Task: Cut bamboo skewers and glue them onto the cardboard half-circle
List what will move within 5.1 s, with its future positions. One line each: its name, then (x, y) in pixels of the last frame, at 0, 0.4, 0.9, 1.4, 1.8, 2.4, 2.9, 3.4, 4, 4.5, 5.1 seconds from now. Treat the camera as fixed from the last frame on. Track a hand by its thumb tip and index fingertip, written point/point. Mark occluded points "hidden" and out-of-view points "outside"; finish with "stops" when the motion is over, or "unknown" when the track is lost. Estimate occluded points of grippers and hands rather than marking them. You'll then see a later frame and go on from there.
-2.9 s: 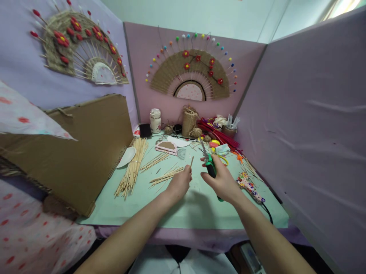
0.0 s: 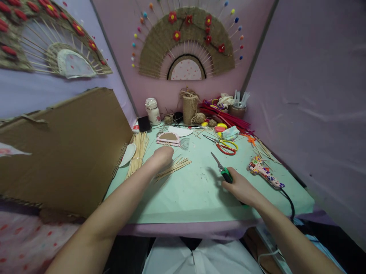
green-handled pruning shears: (225, 173) (225, 174) (224, 175) (224, 175) (224, 175) (231, 172) (228, 173) (227, 173) (227, 174) (231, 169) (211, 154)
small bunch of bamboo skewers: hidden hidden (178, 161) (174, 149) (183, 141) (204, 185) (203, 185) (191, 163) (195, 167) stops
left hand: (168, 160)/(170, 158) (171, 161)/(171, 160) (174, 163)/(175, 164) (172, 152)/(174, 154) (186, 142)/(187, 141) (209, 180)/(206, 181) (204, 175)/(203, 175) (195, 162)/(193, 160) (199, 172)/(198, 169) (199, 172)/(199, 170) (199, 174)/(202, 172)
right hand: (223, 182)/(226, 179) (222, 182)/(225, 179) (221, 182)/(224, 179) (221, 183)/(224, 180) (221, 183)/(224, 179) (225, 178)/(228, 176) (223, 180)/(226, 177) (222, 180)/(226, 178) (222, 181)/(226, 178) (221, 175)/(221, 169) (202, 158)/(202, 151)

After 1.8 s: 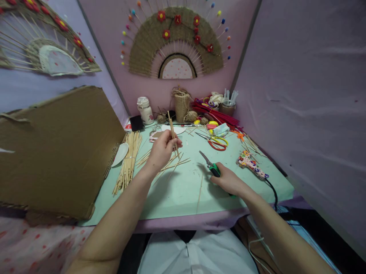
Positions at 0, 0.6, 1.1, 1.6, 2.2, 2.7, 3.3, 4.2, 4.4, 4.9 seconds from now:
green-handled pruning shears: (213, 168) (219, 164) (217, 166) (216, 166) (216, 167) (216, 160) (198, 142) (195, 146) (208, 143) (215, 160)
small bunch of bamboo skewers: (174, 137) (195, 179) (195, 180) (182, 159) (187, 163) (187, 161) (188, 162) (188, 157) (189, 156) (189, 160)
left hand: (177, 138)/(178, 137) (200, 174)/(198, 175) (196, 170)/(195, 170) (187, 158)/(185, 156) (190, 167)/(190, 164) (191, 167)/(191, 165) (190, 169)/(193, 167) (191, 160)/(196, 162) (191, 158)/(196, 159) (193, 160)/(197, 163)
right hand: (211, 176)/(214, 173) (215, 171)/(218, 170) (214, 173)/(217, 171) (213, 174)/(216, 172) (213, 175)/(216, 172) (210, 169)/(211, 163) (192, 152)/(191, 146) (187, 153)/(188, 151) (202, 155)/(198, 148) (224, 171)/(219, 161)

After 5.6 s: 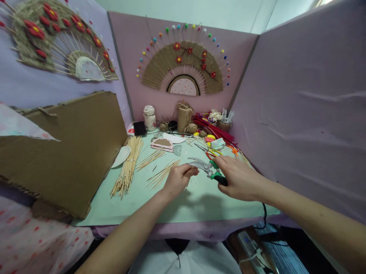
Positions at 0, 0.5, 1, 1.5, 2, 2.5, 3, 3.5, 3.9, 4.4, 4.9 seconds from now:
green-handled pruning shears: (213, 170) (204, 172) (204, 179) (204, 179) (204, 179) (204, 179) (204, 179) (205, 173) (218, 160) (218, 171) (216, 170)
small bunch of bamboo skewers: (189, 170) (183, 172) (189, 174) (194, 187) (197, 190) (192, 177) stops
left hand: (195, 169)/(198, 172) (186, 164)/(188, 164) (192, 168)/(195, 170) (198, 181)/(204, 178) (203, 186)/(203, 186) (196, 172)/(200, 172) (198, 172)/(200, 173) (196, 171)/(197, 170) (197, 170)/(198, 169) (198, 171)/(200, 172) (198, 171)/(200, 172)
right hand: (220, 182)/(215, 171) (200, 176)/(206, 170) (191, 163)/(186, 160) (195, 171)/(195, 174) (200, 174)/(191, 170) (192, 165)/(193, 167) (199, 162)/(197, 152) (205, 183)/(211, 166) (225, 177)/(217, 157) (229, 184)/(216, 161) (229, 185)/(215, 162)

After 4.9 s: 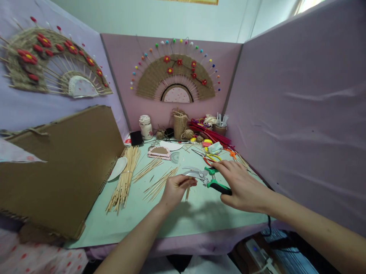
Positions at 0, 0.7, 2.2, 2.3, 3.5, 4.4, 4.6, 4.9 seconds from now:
green-handled pruning shears: (210, 178) (210, 180) (207, 180) (208, 180) (208, 180) (214, 168) (214, 168) (218, 167)
right hand: (225, 192)/(210, 168) (226, 192)/(211, 174) (209, 187)/(211, 178) (209, 187)/(211, 178) (208, 188)/(211, 176) (208, 181)/(207, 168) (208, 181)/(207, 168) (212, 179)/(210, 167)

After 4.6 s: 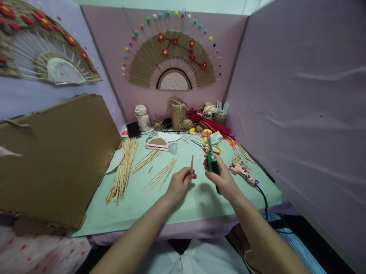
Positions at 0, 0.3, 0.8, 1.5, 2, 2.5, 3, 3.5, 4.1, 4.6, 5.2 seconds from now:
green-handled pruning shears: (212, 158) (217, 156) (203, 148) (201, 150) (201, 151) (210, 149) (218, 150) (208, 149) (216, 154) (216, 156) (208, 150)
small bunch of bamboo skewers: (192, 169) (191, 168) (193, 169) (192, 171) (191, 172) (191, 171) (193, 161) (196, 181) (199, 218) (197, 222) (192, 172)
left hand: (192, 174)/(195, 173) (193, 174)/(194, 171) (193, 176)/(196, 175) (193, 168)/(198, 166) (195, 172)/(197, 170) (194, 170)/(197, 165) (194, 167)/(198, 162) (199, 175)/(202, 172) (193, 189)/(208, 196) (202, 201)/(204, 202) (194, 168)/(197, 168)
right hand: (206, 171)/(205, 159) (211, 169)/(209, 157) (195, 157)/(197, 151) (194, 157)/(195, 152) (194, 160)/(195, 154) (203, 161)/(203, 148) (207, 160)/(212, 155) (199, 162)/(200, 157) (203, 180)/(201, 167) (208, 182)/(201, 165) (200, 163)/(201, 154)

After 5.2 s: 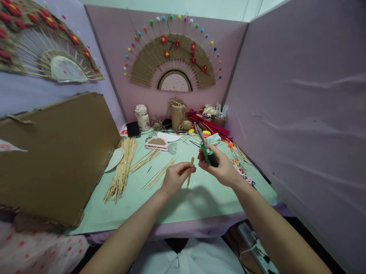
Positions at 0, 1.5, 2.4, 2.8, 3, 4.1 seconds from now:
green-handled pruning shears: (206, 151) (213, 168) stops
right hand: (199, 163)/(200, 154) (223, 178)/(211, 159) (225, 178)/(212, 159) (225, 177)/(213, 157) (225, 178)/(212, 158) (228, 180)/(212, 159)

